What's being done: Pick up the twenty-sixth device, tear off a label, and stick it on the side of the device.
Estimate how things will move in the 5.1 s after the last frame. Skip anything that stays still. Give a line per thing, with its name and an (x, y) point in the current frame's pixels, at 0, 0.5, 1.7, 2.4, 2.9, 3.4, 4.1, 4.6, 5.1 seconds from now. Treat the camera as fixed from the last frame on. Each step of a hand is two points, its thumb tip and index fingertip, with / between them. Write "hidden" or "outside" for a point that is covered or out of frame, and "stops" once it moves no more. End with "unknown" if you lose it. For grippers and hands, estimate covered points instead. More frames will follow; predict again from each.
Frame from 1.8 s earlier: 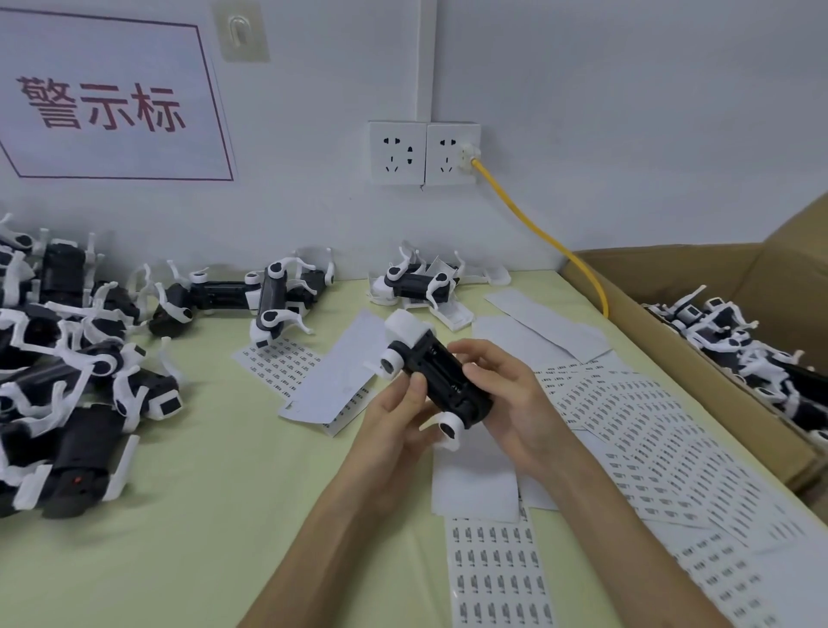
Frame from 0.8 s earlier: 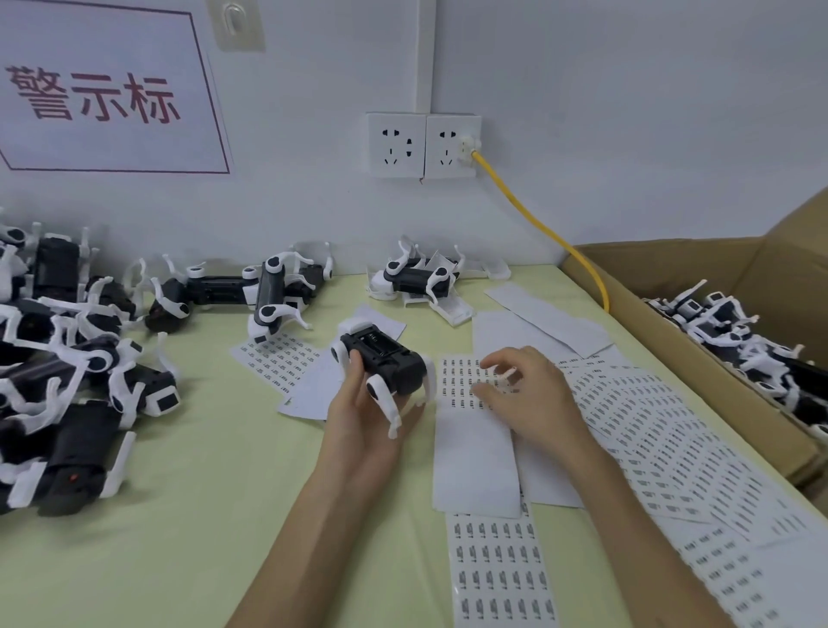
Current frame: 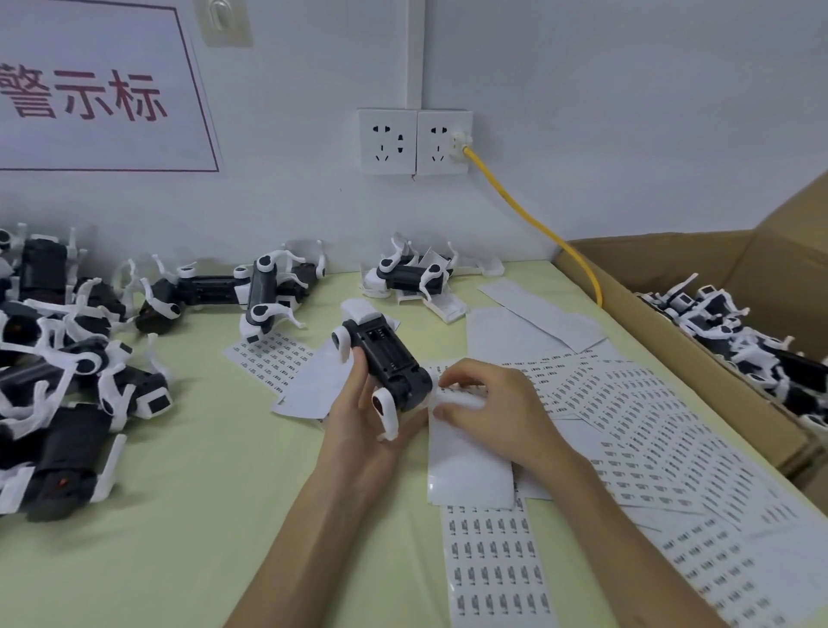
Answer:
black and white robot dog toy: (386, 359) (406, 364) (417, 372) (381, 356) (374, 356) (408, 364) (417, 366) (383, 352) (372, 347)
small white printed label: hidden hidden hidden (446, 367) (447, 368) (455, 359) (466, 348) (434, 279) (393, 366)
left hand: (369, 346)/(407, 344) (388, 348)/(428, 350) (399, 348)/(434, 352) (363, 335)/(399, 337) (351, 333)/(401, 334) (389, 341)/(423, 345) (406, 354)/(425, 361) (373, 357)/(380, 361) (366, 348)/(385, 358)
right hand: (434, 408)/(439, 388) (446, 395)/(440, 408) (444, 399)/(438, 404) (445, 375)/(443, 364) (448, 371)/(450, 371) (438, 374)/(442, 377) (468, 351)/(469, 355) (464, 311)/(438, 272) (403, 416)/(384, 373)

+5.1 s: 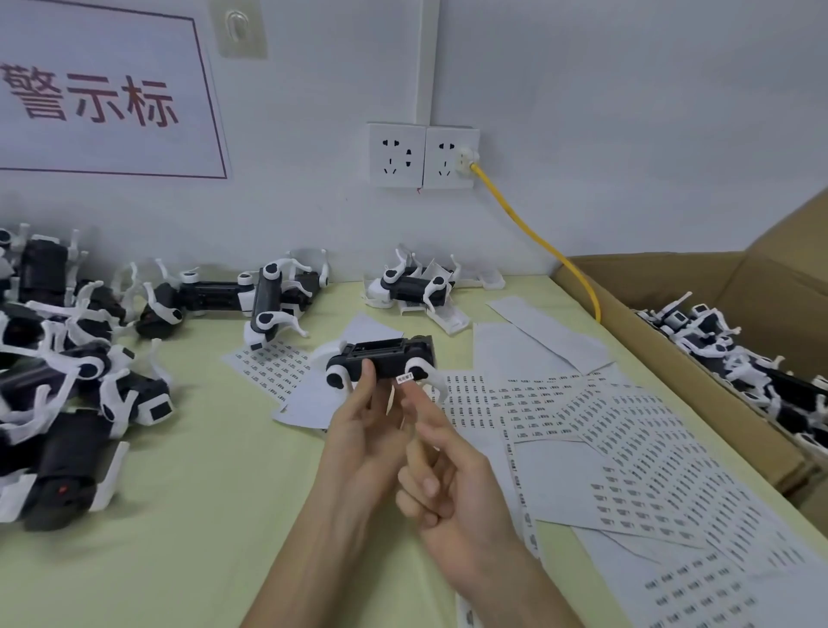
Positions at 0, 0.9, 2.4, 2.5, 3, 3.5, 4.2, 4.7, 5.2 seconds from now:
black and white robot dog toy: (382, 359) (398, 355) (418, 359) (417, 359) (415, 362) (412, 362) (412, 364) (409, 366) (406, 371)
small white printed label: (404, 378) (412, 378) (440, 370) (439, 371) (437, 372) (433, 374) (434, 376) (432, 377) (429, 381)
left hand: (375, 359)/(394, 369) (386, 354)/(414, 365) (442, 380)/(442, 370) (439, 379)/(436, 367) (439, 379)/(435, 372) (437, 378)/(428, 371) (437, 381)/(426, 380) (432, 381)/(427, 384) (426, 383)/(419, 400)
right hand: (414, 428)/(394, 385) (425, 425)/(404, 381) (445, 420)/(431, 375) (444, 419)/(431, 374) (443, 421)/(429, 376) (444, 422)/(427, 380) (446, 420)/(428, 382) (447, 422)/(424, 383) (447, 422)/(421, 388)

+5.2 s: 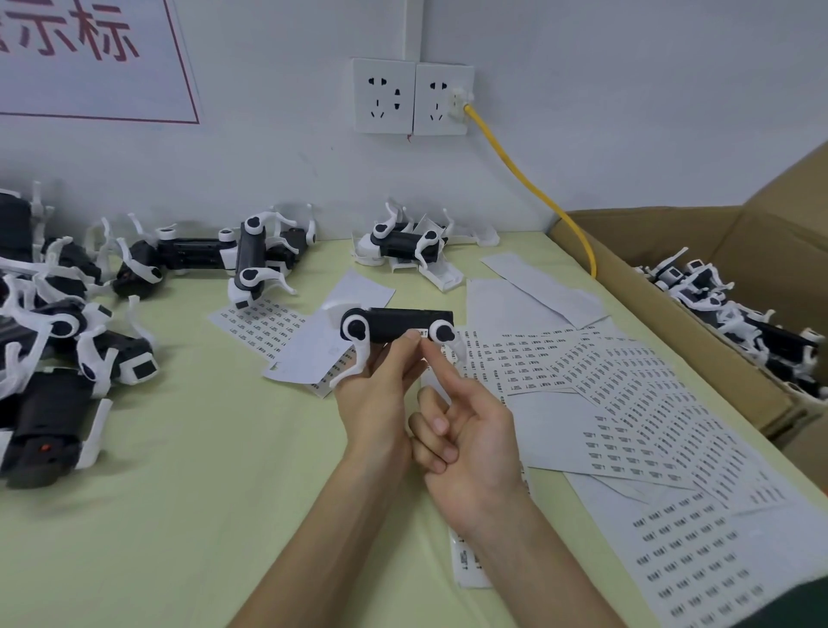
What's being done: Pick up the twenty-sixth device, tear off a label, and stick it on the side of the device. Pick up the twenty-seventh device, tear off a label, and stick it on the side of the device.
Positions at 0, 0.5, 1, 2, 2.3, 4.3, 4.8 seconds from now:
black and white robot dog toy: (397, 324) (386, 323) (389, 325) (396, 318) (404, 314) (718, 298) (718, 298)
black and white robot dog toy: (250, 256) (250, 256) (250, 256) (250, 256) (250, 256) (246, 277) (398, 276)
left hand: (419, 336)/(411, 353) (405, 332)/(406, 344) (404, 330)/(402, 326) (402, 327)/(416, 329) (400, 331)/(429, 335) unknown
right hand: (440, 373)/(414, 340) (441, 374)/(410, 342) (478, 291)/(453, 284) (427, 345)/(420, 317) (434, 340)/(431, 317) (258, 282)/(263, 299) (410, 324)/(389, 322)

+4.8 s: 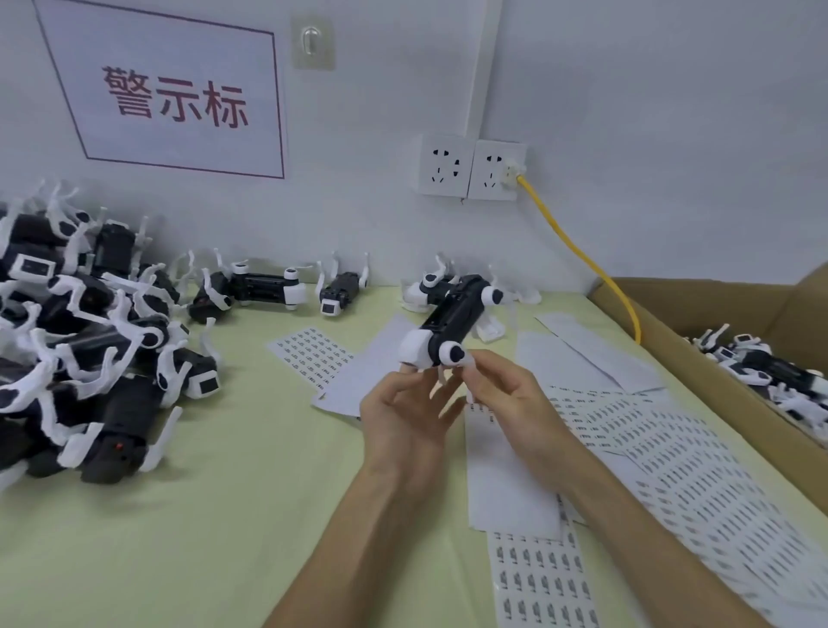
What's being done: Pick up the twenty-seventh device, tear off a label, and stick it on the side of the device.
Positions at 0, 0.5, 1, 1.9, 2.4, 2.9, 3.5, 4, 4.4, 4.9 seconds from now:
black and white robot dog toy: (453, 320) (442, 350) (481, 368) (475, 358) (506, 385) (495, 379) (475, 363) (416, 365) (417, 371) (411, 384)
right hand: (461, 366)/(440, 363) (483, 370)/(472, 363) (519, 363)/(499, 348) (481, 371)/(488, 350) (508, 359)/(514, 368) (510, 360)/(493, 352) (477, 387)/(469, 335) (503, 398)/(518, 373) (492, 414)/(493, 391) (476, 426)/(478, 393)

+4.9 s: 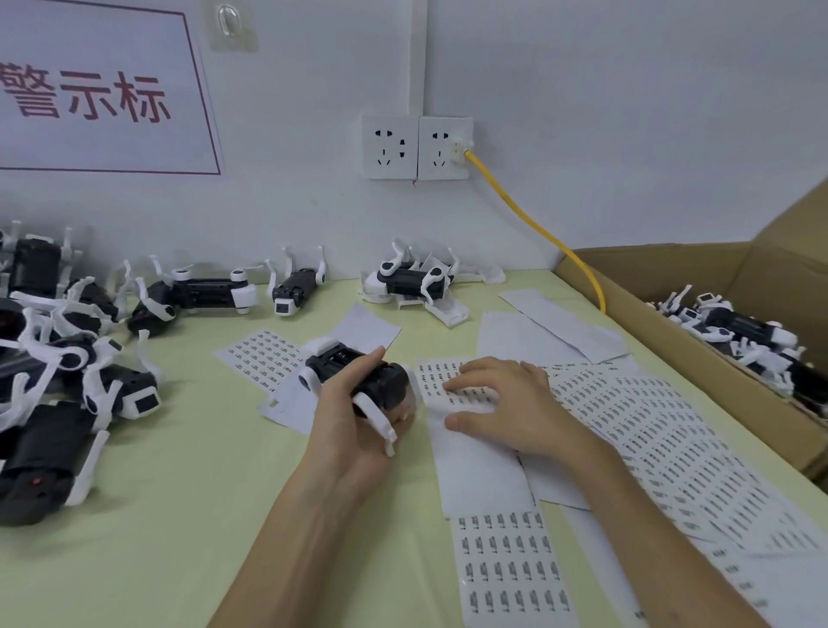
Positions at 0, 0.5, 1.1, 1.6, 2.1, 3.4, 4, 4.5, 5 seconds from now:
black and white robot dog toy: (357, 378) (387, 376) (388, 379) (400, 380) (409, 381) (396, 364) (374, 368) (379, 371) (359, 360)
small white printed label: hidden hidden hidden hidden hidden (456, 375) (443, 361) (445, 364) (459, 317)
left hand: (393, 350)/(374, 376) (426, 364)/(439, 367) (433, 370)/(447, 368) (439, 368)/(460, 367) (454, 378)/(464, 391) (434, 367)/(440, 354) (406, 352)/(420, 340) (424, 360)/(428, 346) (338, 340)/(379, 334)
right hand: (440, 414)/(441, 380) (443, 386)/(452, 353) (442, 380)/(444, 361) (450, 378)/(448, 370) (462, 381)/(459, 391) (469, 374)/(449, 338) (447, 354)/(438, 355) (444, 356)/(444, 358) (477, 342)/(456, 325)

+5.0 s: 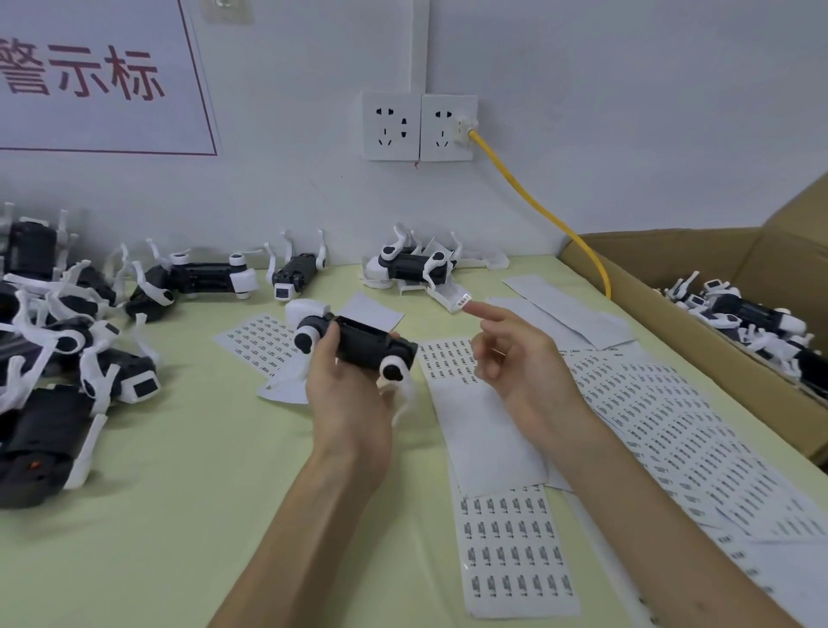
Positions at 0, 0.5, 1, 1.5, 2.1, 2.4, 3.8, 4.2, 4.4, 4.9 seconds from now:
black and white robot dog toy: (360, 344) (362, 322) (362, 314) (361, 315) (358, 321) (347, 328) (386, 328) (382, 324) stops
small white printed label: (462, 300) (443, 277) (384, 317) (387, 318) (386, 321) (378, 329) (408, 334) hidden hidden hidden
left hand: (339, 324)/(381, 318) (369, 318)/(383, 314) (376, 309)/(411, 318) (391, 318)/(395, 311) (386, 323)/(391, 330) (371, 333)/(364, 343) (403, 334)/(429, 337) (397, 330)/(420, 332) (387, 330)/(416, 340) (390, 332)/(415, 339)
right hand: (481, 326)/(459, 309) (473, 335)/(430, 289) (411, 385)/(370, 326) (414, 386)/(373, 327) (418, 384)/(373, 334) (417, 382)/(365, 344) (432, 332)/(443, 325) (420, 339)/(431, 329) (415, 341)/(427, 331) (414, 348)/(427, 335)

